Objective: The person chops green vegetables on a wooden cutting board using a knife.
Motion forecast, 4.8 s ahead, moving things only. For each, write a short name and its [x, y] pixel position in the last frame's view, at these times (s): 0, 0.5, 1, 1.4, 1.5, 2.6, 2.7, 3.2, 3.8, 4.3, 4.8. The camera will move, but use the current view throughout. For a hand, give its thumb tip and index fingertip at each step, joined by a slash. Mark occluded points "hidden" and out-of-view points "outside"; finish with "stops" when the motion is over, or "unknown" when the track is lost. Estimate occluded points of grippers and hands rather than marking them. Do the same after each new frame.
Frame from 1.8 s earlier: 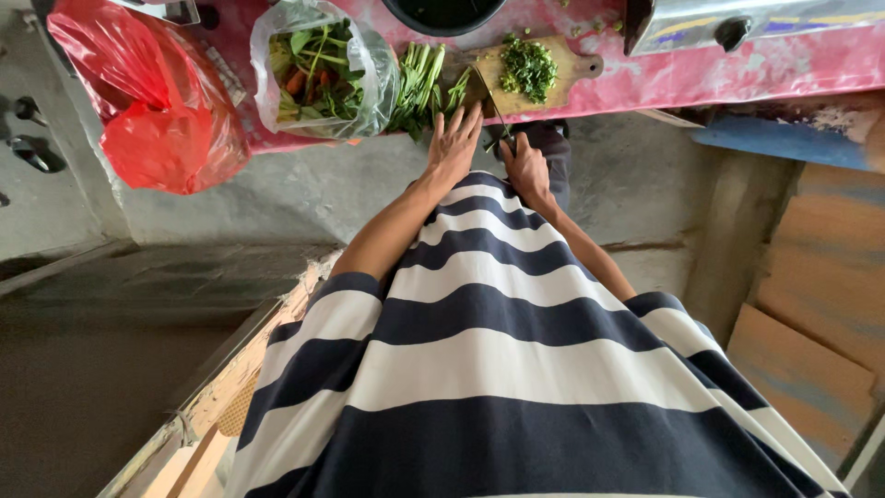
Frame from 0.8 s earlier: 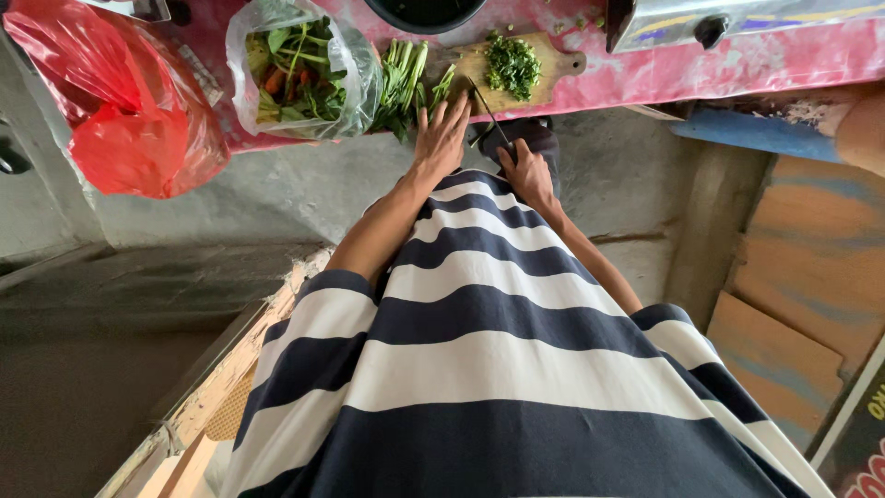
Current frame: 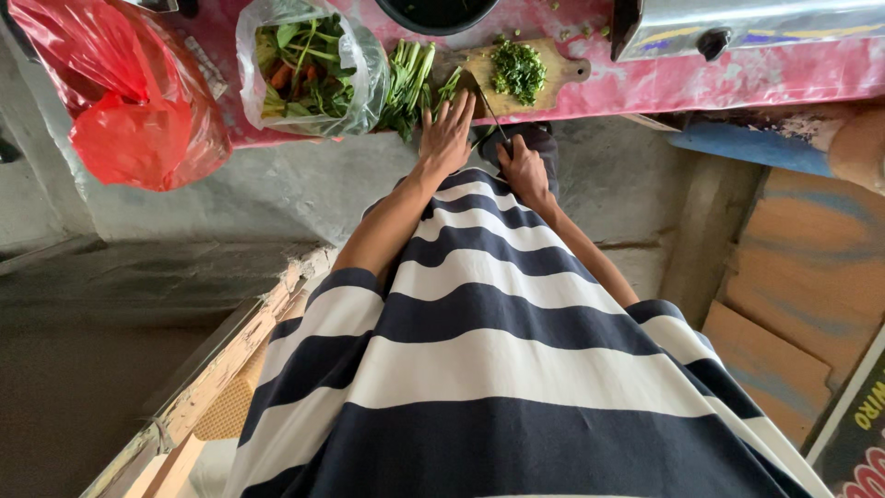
black-handled kitchen knife: [494, 119] [493, 119] [504, 120] [504, 115] [504, 118] [499, 119] [499, 120] [495, 109] [509, 102] [513, 106] [521, 94]
left hand: [467, 148]/[470, 97] [462, 137]/[471, 99] [462, 138]/[475, 97] [468, 143]/[475, 96] [469, 139]/[475, 95] [471, 139]/[476, 95] [471, 139]/[475, 94] [470, 133]/[476, 92] [471, 139]/[475, 91] [483, 128]/[495, 89] [486, 121]/[520, 83]
right hand: [499, 146]/[513, 151] [500, 147]/[515, 151] [505, 141]/[519, 143] [510, 149]/[524, 152] [509, 150]/[524, 155] [504, 145]/[519, 149] [504, 146]/[519, 150] [499, 135]/[514, 136] [511, 136]/[522, 144] [512, 138]/[521, 148] [516, 126]/[517, 147]

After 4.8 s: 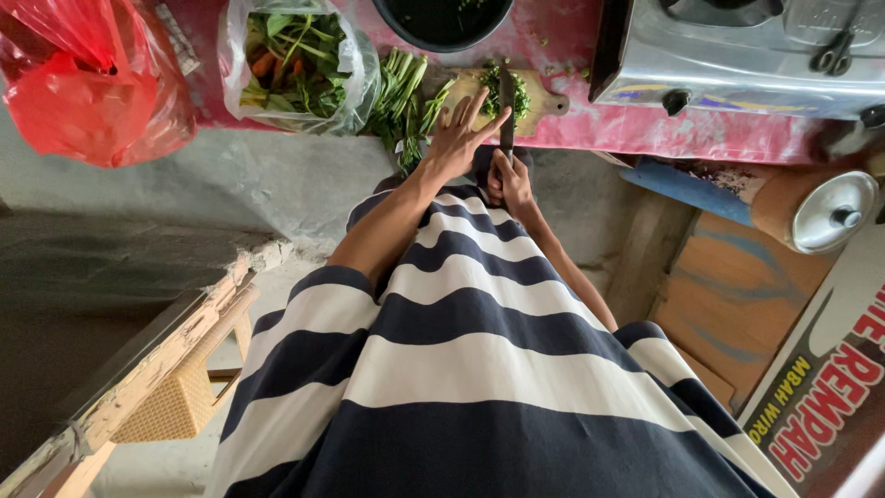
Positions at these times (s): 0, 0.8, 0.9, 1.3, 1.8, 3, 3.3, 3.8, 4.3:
black-handled kitchen knife: [507, 122] [510, 131] [513, 126] [504, 139] [513, 159] [557, 80] [535, 121] [530, 143] [475, 142]
left hand: [470, 142]/[507, 111] [464, 117]/[481, 64] [474, 126]/[495, 80] [465, 131]/[508, 110] [478, 130]/[495, 84] [494, 128]/[492, 126] [454, 116]/[441, 114] [476, 106]/[474, 99] [432, 100]/[428, 95]
right hand: [500, 151]/[498, 171] [525, 154]/[506, 168] [516, 154]/[506, 164] [504, 172]/[517, 160] [516, 195]/[528, 191] [531, 98]/[533, 107] [511, 156]/[512, 171] [506, 172]/[507, 186] [476, 171]/[478, 176]

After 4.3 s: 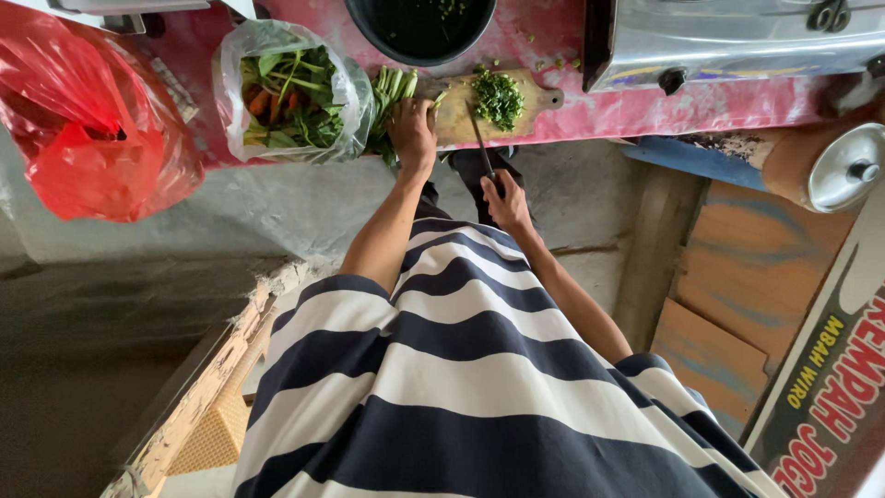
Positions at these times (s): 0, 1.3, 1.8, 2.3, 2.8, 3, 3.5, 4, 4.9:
left hand: [435, 111]/[431, 106] [433, 110]/[434, 104] [452, 124]/[450, 112] [450, 120]/[453, 114] [430, 97]/[428, 94] [424, 98]/[419, 90] [431, 117]/[426, 114] [444, 125]/[433, 126] [427, 111]/[420, 113]

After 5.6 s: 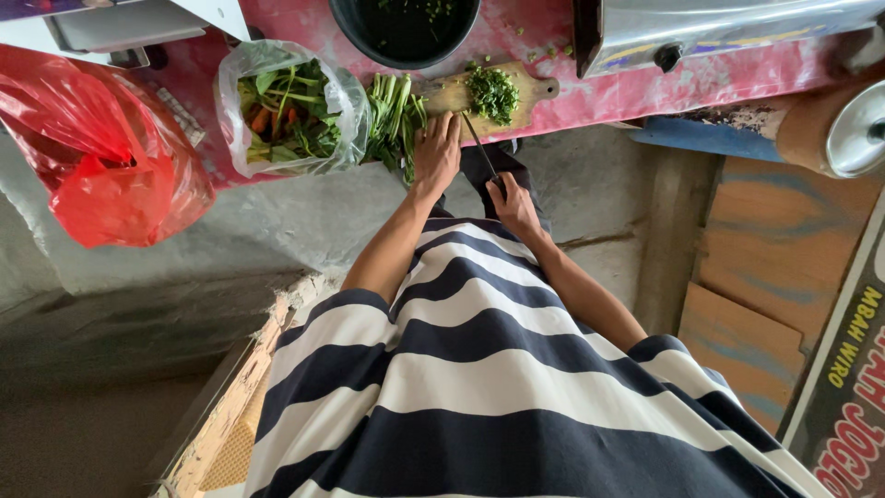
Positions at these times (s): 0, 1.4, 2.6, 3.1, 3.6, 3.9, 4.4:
black-handled kitchen knife: [481, 148] [482, 137] [475, 150] [469, 137] [473, 139] [470, 143] [469, 130]
left hand: [458, 140]/[455, 114] [446, 150]/[457, 122] [449, 152]/[452, 124] [446, 154]/[450, 126] [439, 160]/[449, 127] [440, 164]/[448, 130] [442, 168]/[447, 134]
right hand: [490, 184]/[496, 181] [495, 169]/[504, 165] [483, 183]/[496, 185] [475, 172]/[488, 172] [481, 175]/[493, 174] [477, 174]/[491, 174] [480, 166]/[493, 165]

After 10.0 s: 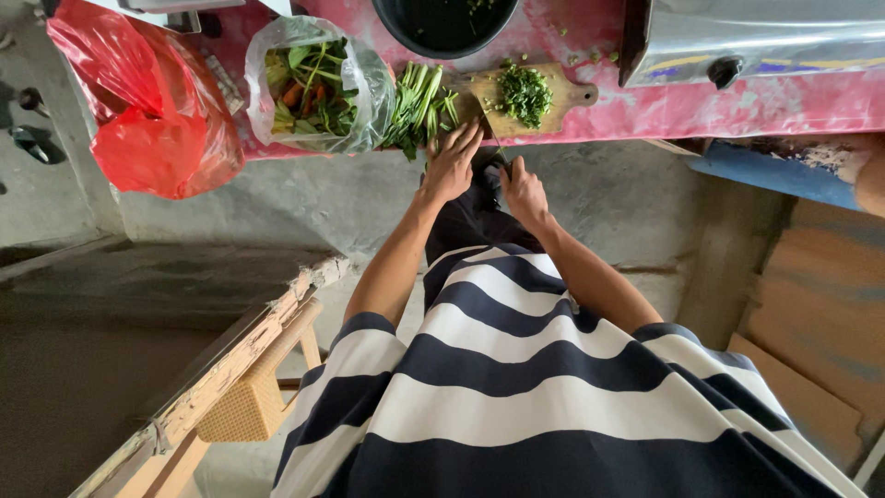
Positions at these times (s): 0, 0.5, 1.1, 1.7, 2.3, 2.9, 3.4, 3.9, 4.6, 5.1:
black-handled kitchen knife: [495, 138] [494, 138] [494, 137] [506, 131] [499, 136] [500, 136] [500, 132] [497, 122] [491, 114] [492, 132]
left hand: [465, 168]/[479, 130] [466, 166]/[479, 130] [465, 166]/[479, 130] [466, 165]/[475, 130] [465, 156]/[465, 119] [489, 160]/[474, 114] [481, 164]/[478, 117] [474, 164]/[477, 117] stops
right hand: [501, 169]/[515, 171] [500, 177]/[514, 178] [499, 169]/[513, 170] [511, 170]/[523, 176] [504, 174]/[517, 180] [502, 172]/[515, 179] [504, 168]/[517, 172] [500, 160]/[513, 159] [500, 155]/[513, 151] [497, 163]/[510, 165]

